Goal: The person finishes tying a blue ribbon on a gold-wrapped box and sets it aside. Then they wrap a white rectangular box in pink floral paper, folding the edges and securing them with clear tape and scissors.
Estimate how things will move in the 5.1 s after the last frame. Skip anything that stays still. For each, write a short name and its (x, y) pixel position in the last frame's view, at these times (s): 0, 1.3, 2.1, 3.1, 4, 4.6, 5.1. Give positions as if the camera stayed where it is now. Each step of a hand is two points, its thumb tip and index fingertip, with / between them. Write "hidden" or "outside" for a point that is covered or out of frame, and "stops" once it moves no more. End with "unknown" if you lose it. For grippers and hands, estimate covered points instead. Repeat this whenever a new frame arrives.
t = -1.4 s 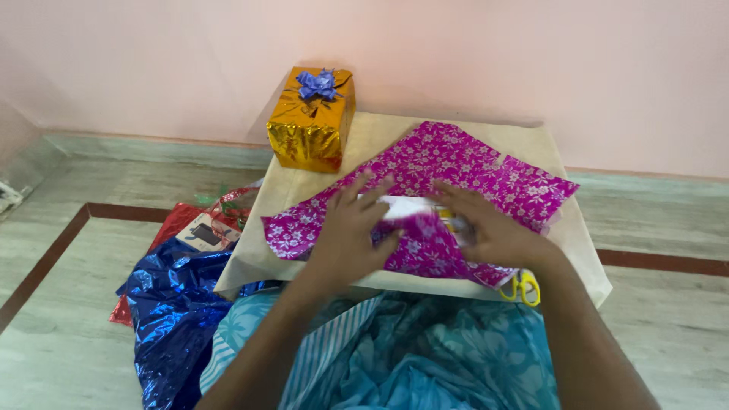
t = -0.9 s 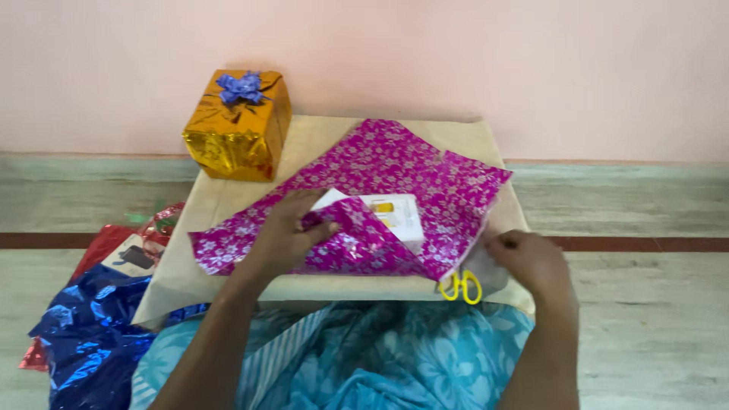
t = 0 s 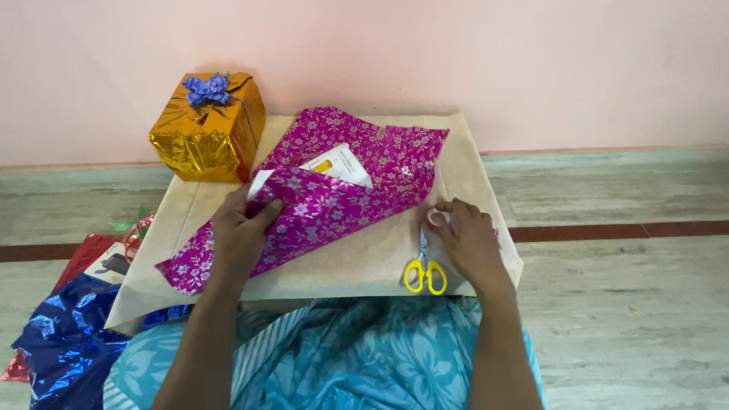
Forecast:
pink floral wrapping paper: (325, 194) (349, 164) (334, 167) (323, 162) (334, 170) (347, 180) (349, 189)
white rectangular box: (330, 169) (336, 189) (322, 181) (308, 191) (332, 198) (357, 190) (366, 193)
roll of clear tape: (437, 218) hidden (462, 212) stops
left hand: (280, 202)/(269, 183) (341, 219)/(335, 208) (310, 203)/(308, 185) (306, 252)/(307, 240) (313, 235)/(316, 222) (312, 190)/(307, 178) (315, 187)/(309, 177)
right hand: (439, 225)/(439, 206) (398, 225)/(375, 174) (359, 218)/(362, 173) (358, 252)/(369, 239) (383, 232)/(360, 177) (388, 230)/(399, 216) (391, 213)/(395, 203)

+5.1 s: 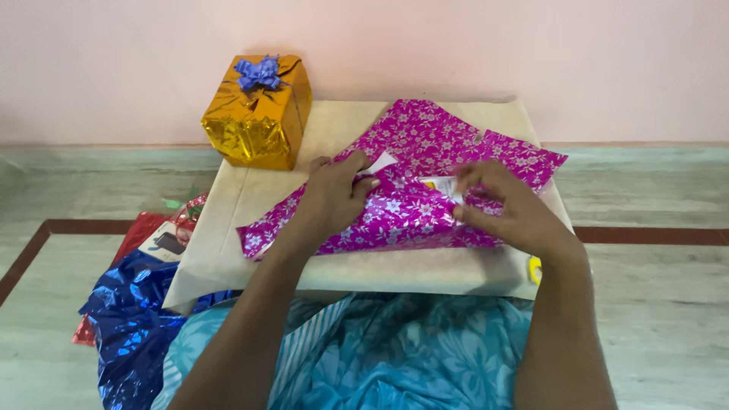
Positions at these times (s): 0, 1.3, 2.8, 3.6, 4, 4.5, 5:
pink floral wrapping paper: (410, 182) (405, 189) (410, 181) (400, 170) (414, 172) (410, 192) (420, 196)
white rectangular box: (431, 188) (381, 196) (387, 191) (382, 167) (389, 171) (332, 191) (412, 204)
left hand: (373, 179)/(366, 168) (386, 174)/(373, 170) (406, 228)/(378, 172) (377, 221)/(355, 153) (380, 222)/(365, 160) (406, 250)/(401, 188) (404, 247)/(399, 185)
right hand: (456, 211)/(460, 200) (426, 196)/(426, 174) (425, 276)/(408, 268) (401, 218)/(372, 209) (463, 177)/(413, 172) (630, 134)/(535, 125) (529, 224)/(533, 248)

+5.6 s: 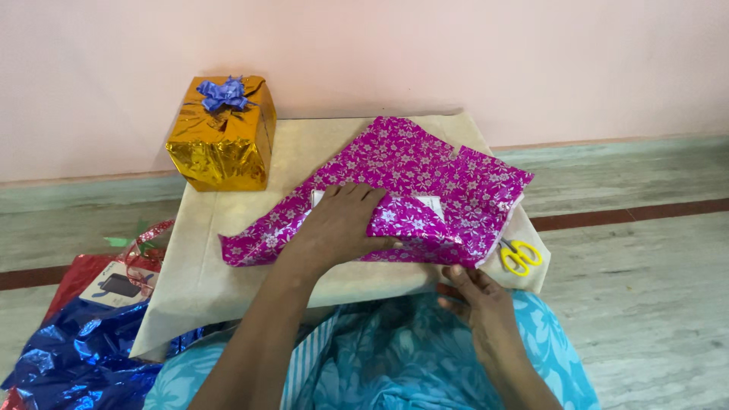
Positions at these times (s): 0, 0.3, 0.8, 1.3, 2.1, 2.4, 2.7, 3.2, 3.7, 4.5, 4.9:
pink floral wrapping paper: (404, 199) (393, 200) (381, 195) (376, 191) (370, 186) (367, 185) (357, 199) (362, 195) (369, 196) (381, 195) (380, 194)
white rectangular box: (399, 207) (398, 209) (392, 206) (387, 202) (317, 203) (320, 200) (324, 197) (325, 194) (325, 199) (312, 206) (317, 204)
left hand: (398, 250)/(382, 190) (398, 250)/(382, 190) (399, 252)/(382, 192) (397, 249)/(380, 191) (368, 239)/(368, 178) (381, 245)/(371, 147) (257, 256)/(259, 258) (297, 235)/(279, 245) (286, 226)/(285, 219) (395, 172)/(364, 196) (377, 182)/(369, 186)
right hand: (459, 270)/(451, 269) (457, 249)/(452, 255) (446, 255)/(454, 234) (421, 242)/(443, 205) (375, 237)/(373, 194) (375, 240)/(372, 211) (370, 240)/(364, 209) (370, 237)/(366, 207) (369, 239)/(365, 210) (374, 241)/(373, 213) (378, 241)/(376, 212)

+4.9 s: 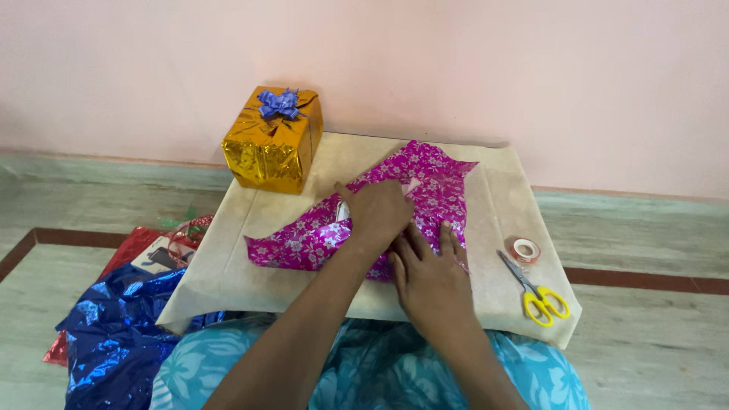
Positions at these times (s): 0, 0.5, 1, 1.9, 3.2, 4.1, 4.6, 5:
pink floral wrapping paper: (404, 213) (402, 221) (414, 213) (411, 221) (422, 217) (404, 227) (414, 213) (425, 214)
white rectangular box: (343, 212) (344, 212) (437, 227) (443, 234) (443, 236) (355, 206) (431, 212) (445, 213)
left hand: (405, 202)/(397, 204) (406, 189)/(392, 188) (398, 164)/(378, 166) (385, 277)/(396, 217) (410, 272)/(398, 216) (409, 250)/(392, 219) (417, 241)/(396, 209) (413, 252)/(403, 200)
right hand: (394, 256)/(397, 229) (429, 251)/(474, 215) (404, 262)/(407, 235) (455, 210)/(450, 194) (466, 172)/(482, 154) (473, 198)/(470, 184) (466, 240)/(457, 229) (396, 327)/(392, 324)

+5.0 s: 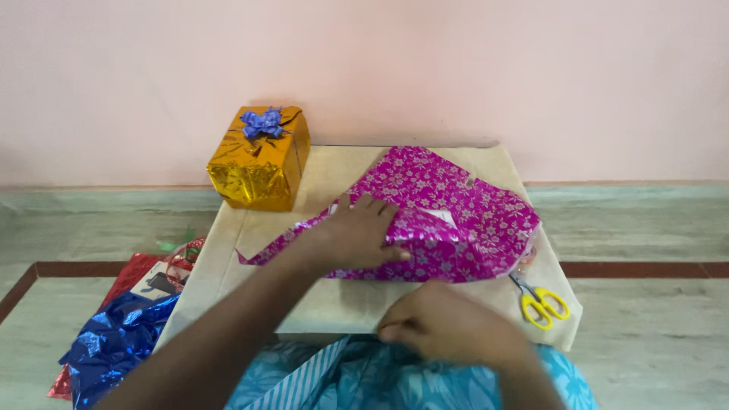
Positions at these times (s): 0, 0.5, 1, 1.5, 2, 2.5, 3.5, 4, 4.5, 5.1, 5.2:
pink floral wrapping paper: (416, 219) (418, 215) (408, 209) (401, 220) (379, 218) (392, 216) (392, 199) (393, 194) (393, 225) (409, 242) (403, 242)
white rectangular box: (436, 216) hidden hidden hidden hidden hidden hidden hidden hidden (395, 289) (387, 293)
left hand: (407, 259)/(393, 206) (403, 232)/(389, 207) (402, 208)/(379, 204) (403, 204)/(387, 210) (402, 201)/(385, 205) (382, 237)/(377, 198) (375, 221)/(380, 178) (382, 218)/(373, 192) (383, 207)/(397, 222) (375, 234)/(374, 230) (376, 223)/(363, 207)
right hand: (395, 339)/(391, 336) (469, 262)/(431, 249) (498, 246)/(434, 246) (448, 251)/(486, 216) (429, 244)/(401, 181) (432, 241)/(407, 197) (430, 166)/(439, 152) (401, 234)/(402, 216) (422, 213)/(423, 188) (411, 227)/(434, 208) (407, 230)/(440, 210)

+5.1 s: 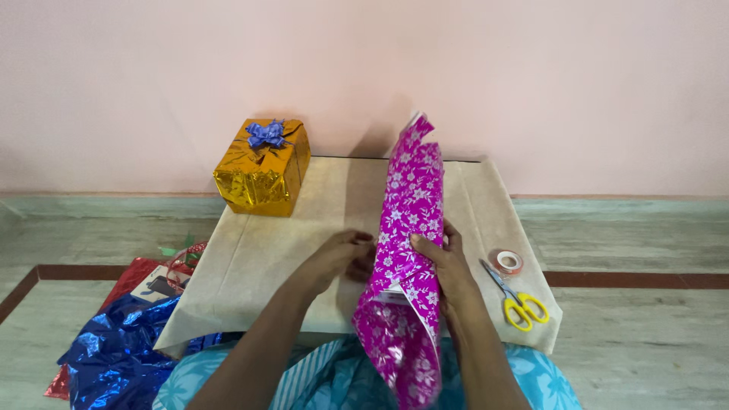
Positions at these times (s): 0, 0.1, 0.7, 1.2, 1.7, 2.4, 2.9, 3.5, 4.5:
pink floral wrapping paper: (408, 251) (402, 250) (400, 262) (371, 256) (356, 249) (357, 252) (361, 254) (363, 245) (367, 231)
left hand: (376, 242)/(375, 239) (378, 232)/(366, 217) (393, 234)/(391, 214) (346, 235)/(352, 222) (360, 238)/(363, 215) (355, 210)/(356, 217) (352, 232)/(359, 222) (372, 269)/(362, 239) (379, 255)/(388, 238)
right hand: (410, 236)/(432, 220) (406, 239)/(438, 221) (469, 223)/(471, 230) (369, 254)/(402, 217) (361, 255)/(396, 216) (367, 288)/(365, 219) (386, 271)/(385, 230) (390, 260)/(390, 236) (406, 251)/(400, 240)

